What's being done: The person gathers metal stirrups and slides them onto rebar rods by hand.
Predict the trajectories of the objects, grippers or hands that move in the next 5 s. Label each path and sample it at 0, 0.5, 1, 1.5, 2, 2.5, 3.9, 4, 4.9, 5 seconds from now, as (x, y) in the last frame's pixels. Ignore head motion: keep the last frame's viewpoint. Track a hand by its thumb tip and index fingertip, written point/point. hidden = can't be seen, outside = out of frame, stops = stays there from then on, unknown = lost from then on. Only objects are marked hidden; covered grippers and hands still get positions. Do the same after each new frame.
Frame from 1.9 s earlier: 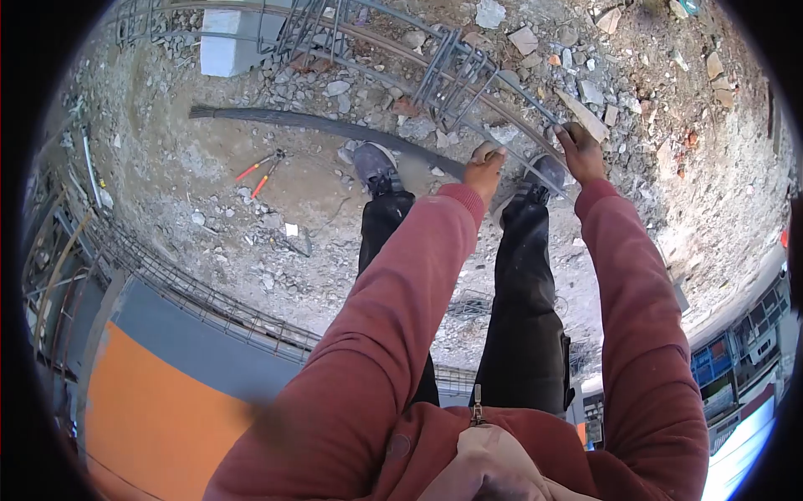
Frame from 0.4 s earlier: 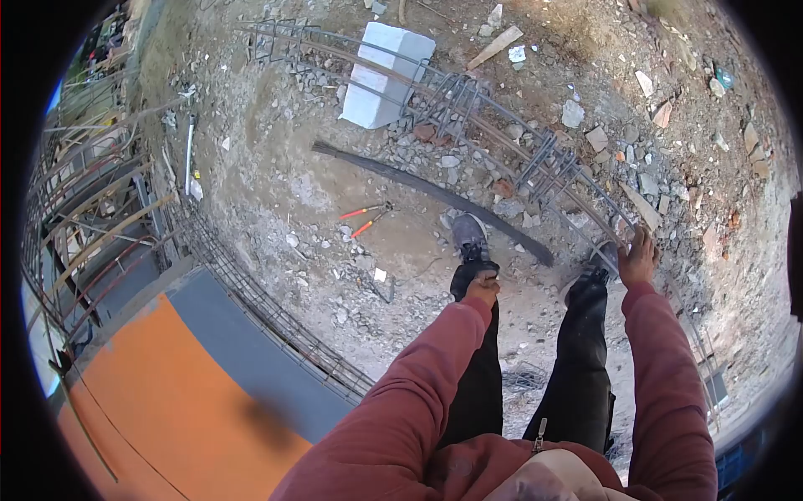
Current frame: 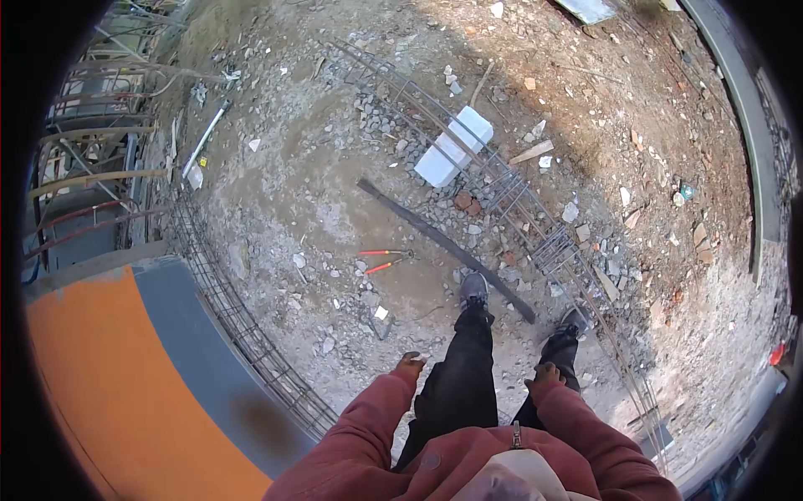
left hand: (425, 361)/(419, 354) (380, 384)/(380, 378) (398, 377)/(400, 367) (498, 427)/(503, 417) (637, 443)/(638, 436) outside outside outside outside outside/(663, 500)
right hand: (528, 383)/(539, 368) (514, 440)/(523, 424) outside/(475, 494) outside outside outside outside outside outside outside

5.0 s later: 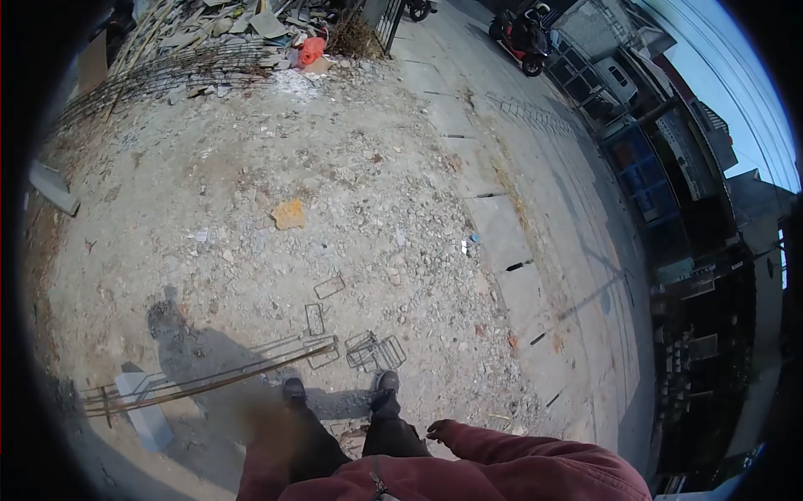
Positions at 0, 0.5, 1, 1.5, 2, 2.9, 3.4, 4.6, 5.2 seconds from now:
bunch of rectangular metal stirrups: (361, 349) (361, 349) (361, 349) (354, 348) (313, 310) (349, 307) (357, 388) (356, 395) (347, 389)
left hand: (285, 409)/(284, 402) (361, 402)/(357, 400) (355, 396)/(354, 394) (353, 392)/(351, 390) (341, 382)/(341, 381) (348, 379)/(346, 378) (343, 374)/(347, 375) (346, 382)/(347, 382) (346, 380)/(344, 380)
right hand: (426, 431)/(429, 426) (340, 358)/(337, 351) (327, 365)/(323, 362) (344, 348)/(345, 349) (300, 320)/(309, 323) (340, 316)/(345, 316) (352, 380)/(353, 385) (364, 379)/(365, 378) (352, 384)/(349, 381)

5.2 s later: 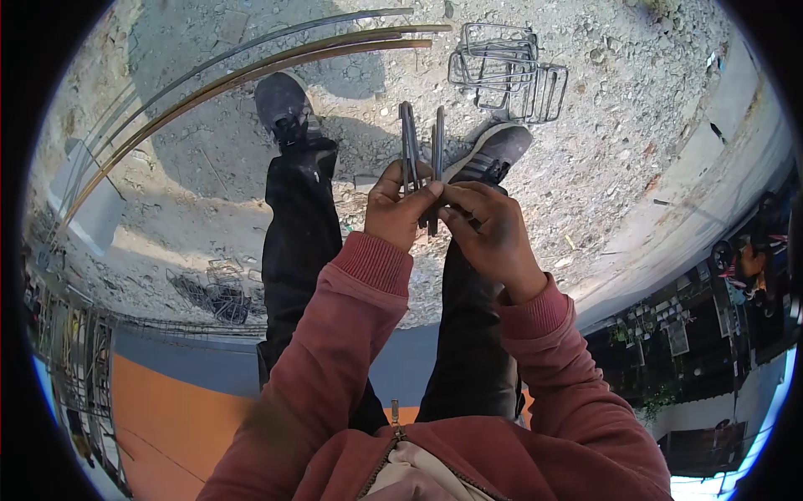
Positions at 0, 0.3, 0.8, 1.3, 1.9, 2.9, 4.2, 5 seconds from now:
bunch of rectangular metal stirrups: (422, 163) (438, 190) (425, 152) (430, 154) (436, 168) (422, 145) (424, 136) (432, 142)
left hand: (436, 182)/(429, 174) (431, 189)/(437, 188) (455, 194)/(453, 188) (448, 183)/(438, 173) (456, 201)/(454, 187) (448, 185)/(450, 176) (448, 190)/(449, 175) (438, 198)/(436, 192)
right hand: (450, 214)/(446, 192) (488, 131)/(483, 118) (486, 105)/(490, 102) (458, 183)/(457, 191) (463, 107)/(457, 127) (500, 63)/(503, 54) (478, 71)/(492, 79) (446, 149)/(440, 153)

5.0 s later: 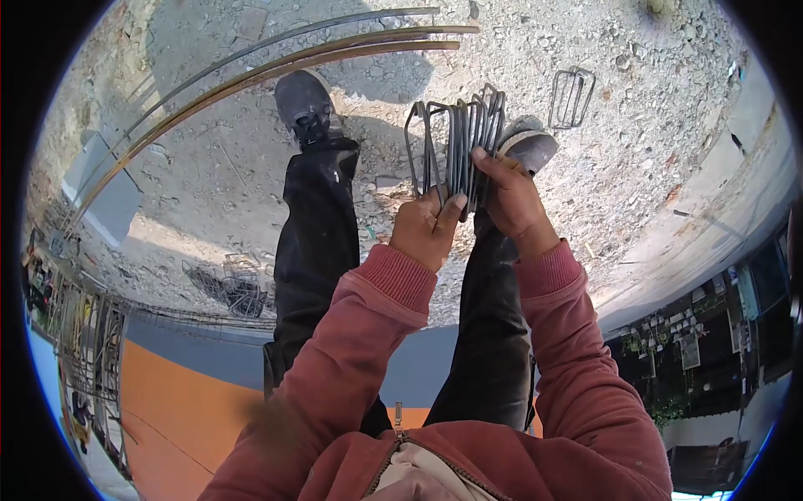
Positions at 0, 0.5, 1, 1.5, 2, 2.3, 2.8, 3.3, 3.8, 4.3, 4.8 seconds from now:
bunch of rectangular metal stirrups: (458, 148) (510, 188) (535, 300) outside outside (457, 438) (513, 27) (455, 23) (421, 27) (355, 47) (349, 36)
left hand: (463, 207)/(460, 199) (454, 189)/(435, 160) (524, 306)/(539, 241) outside outside outside (283, 409)/(258, 367) (284, 408)/(259, 363) (284, 406)/(261, 363) (285, 401)/(260, 359) (358, 43)/(349, 49)
right hand: (473, 156)/(466, 160) (491, 220)/(502, 208) (511, 372)/(518, 334) outside outside (439, 458)/(449, 424) (507, 37)/(513, 40) (476, 17)/(475, 17) (438, 5)/(436, 11) (357, 45)/(364, 58) (359, 61)/(361, 53)

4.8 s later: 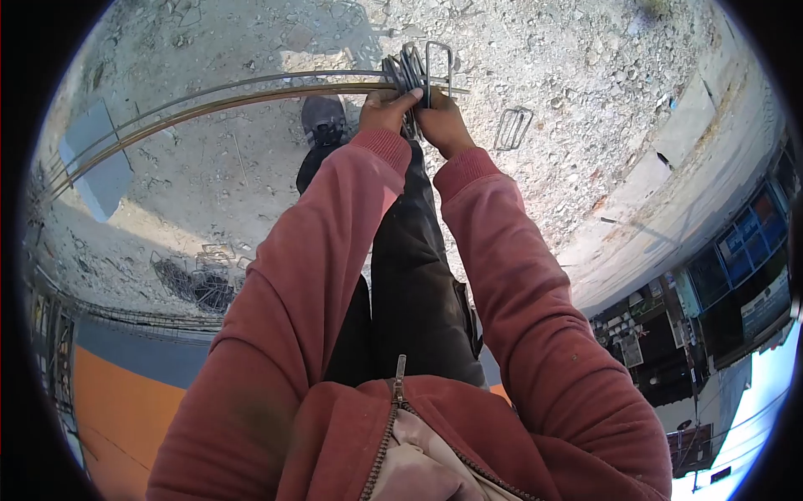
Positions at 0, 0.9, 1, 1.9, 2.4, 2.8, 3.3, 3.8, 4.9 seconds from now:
bunch of rectangular metal stirrups: (409, 88) (408, 93) (405, 93) (264, 89) (99, 157) (87, 163) (71, 181) (59, 191) (49, 202)
long rusty rebar rods: (188, 113) (188, 113) (188, 113) (188, 113) (188, 113) (85, 163) (76, 176) (77, 174) (95, 154)
single rectangular metal stirrup: (439, 69) (491, 94) (505, 98) hidden hidden hidden hidden hidden hidden
left hand: (418, 95)/(402, 93) (407, 82)/(406, 86) (406, 83)/(404, 85) (275, 106)/(266, 94) (105, 174)/(101, 165) (91, 178)/(89, 169) (72, 195)/(72, 186) (55, 198)/(60, 182) (49, 206)/(49, 202)
right hand: (416, 105)/(412, 99) (486, 135)/(481, 122) (492, 129)/(487, 120) (348, 140)/(349, 117) (219, 206)/(219, 186) (103, 166)/(98, 145) (89, 175)/(90, 163) (80, 183)/(79, 170) (101, 167)/(96, 142)

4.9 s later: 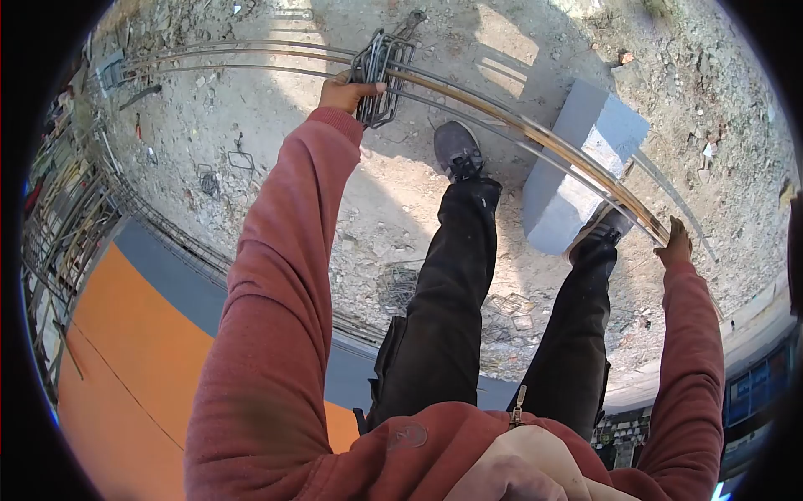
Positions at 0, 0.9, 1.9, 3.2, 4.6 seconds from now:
bunch of rectangular metal stirrups: (379, 78) (351, 81) (197, 64) (213, 54) (214, 53)
long rusty rebar rods: (414, 78) (397, 21) (397, 21) (397, 21) (215, 54)
left hand: (383, 87)/(374, 78) (335, 80)/(344, 81) (188, 82)/(190, 72) (186, 82)/(187, 81) (236, 67)/(240, 69)
right hand: (660, 246)/(671, 217) (338, 94)/(349, 89) (191, 69)/(194, 67) (210, 64)/(217, 63) (223, 38)/(236, 36)

